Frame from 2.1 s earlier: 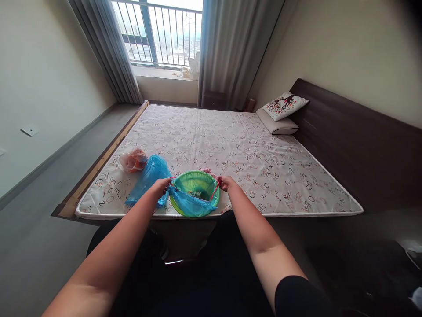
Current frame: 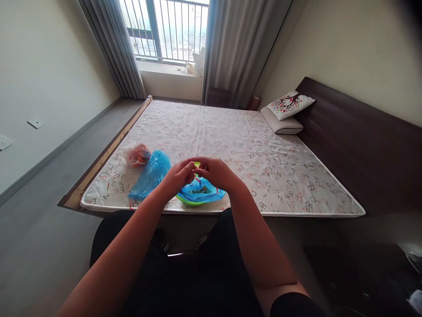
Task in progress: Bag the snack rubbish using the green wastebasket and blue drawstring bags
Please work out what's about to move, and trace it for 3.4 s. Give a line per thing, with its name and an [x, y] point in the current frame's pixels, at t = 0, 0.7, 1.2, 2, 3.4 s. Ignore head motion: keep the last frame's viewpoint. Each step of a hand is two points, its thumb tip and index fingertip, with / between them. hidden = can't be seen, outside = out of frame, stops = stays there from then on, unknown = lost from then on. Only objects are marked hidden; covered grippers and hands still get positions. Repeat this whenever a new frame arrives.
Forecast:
left hand: [197, 162]/[198, 170] [198, 177]/[197, 170] [210, 179]/[210, 182] [200, 173]/[193, 175] [197, 187]/[202, 186]
right hand: [195, 170]/[187, 162] [202, 168]/[199, 163] [199, 166]/[194, 163] [200, 178]/[200, 181] [206, 175]/[207, 177]

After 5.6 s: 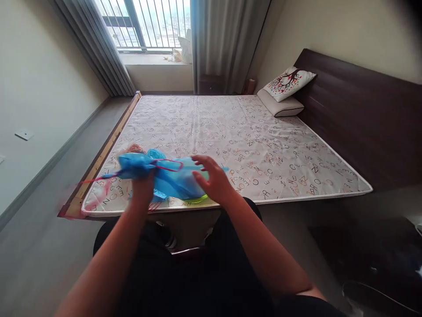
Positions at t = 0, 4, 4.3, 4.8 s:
green plastic wastebasket: [196, 193] [175, 179] [173, 179] [175, 176]
pink cloth: hidden hidden [195, 191] [198, 179]

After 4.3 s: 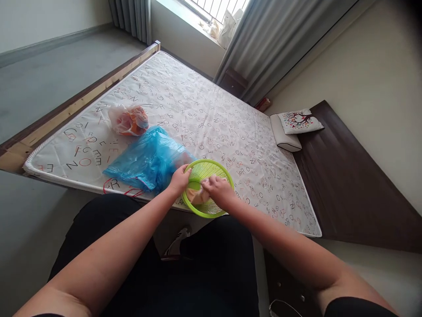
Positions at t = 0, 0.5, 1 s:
green plastic wastebasket: [208, 188] [211, 186] [214, 196]
pink cloth: [200, 195] [205, 181] [206, 183]
right hand: [207, 191]/[204, 189] [202, 184]/[210, 183] [215, 174]/[202, 175]

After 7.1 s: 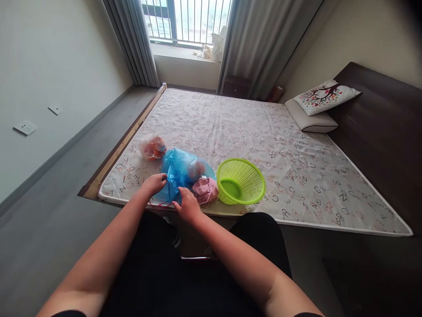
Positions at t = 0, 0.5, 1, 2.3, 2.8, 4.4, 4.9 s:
empty blue drawstring bag: [171, 176] [164, 218] [183, 204] [322, 180] [314, 188] [268, 197] [291, 190]
left hand: [165, 182]/[168, 180] [151, 180]/[160, 171] [127, 134]/[131, 121] [279, 77]/[279, 77] [302, 103]/[302, 107] unknown
right hand: [174, 201]/[177, 188] [179, 188]/[183, 171] [228, 141]/[228, 142] outside/[414, 101] unknown

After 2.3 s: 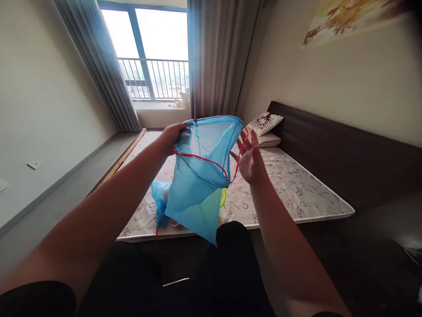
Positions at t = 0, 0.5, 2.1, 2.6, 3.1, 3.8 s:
empty blue drawstring bag: [201, 172] [212, 179] [207, 196] [213, 186] [207, 187] [205, 194]
left hand: [189, 127]/[189, 127] [210, 136]/[210, 138] unknown

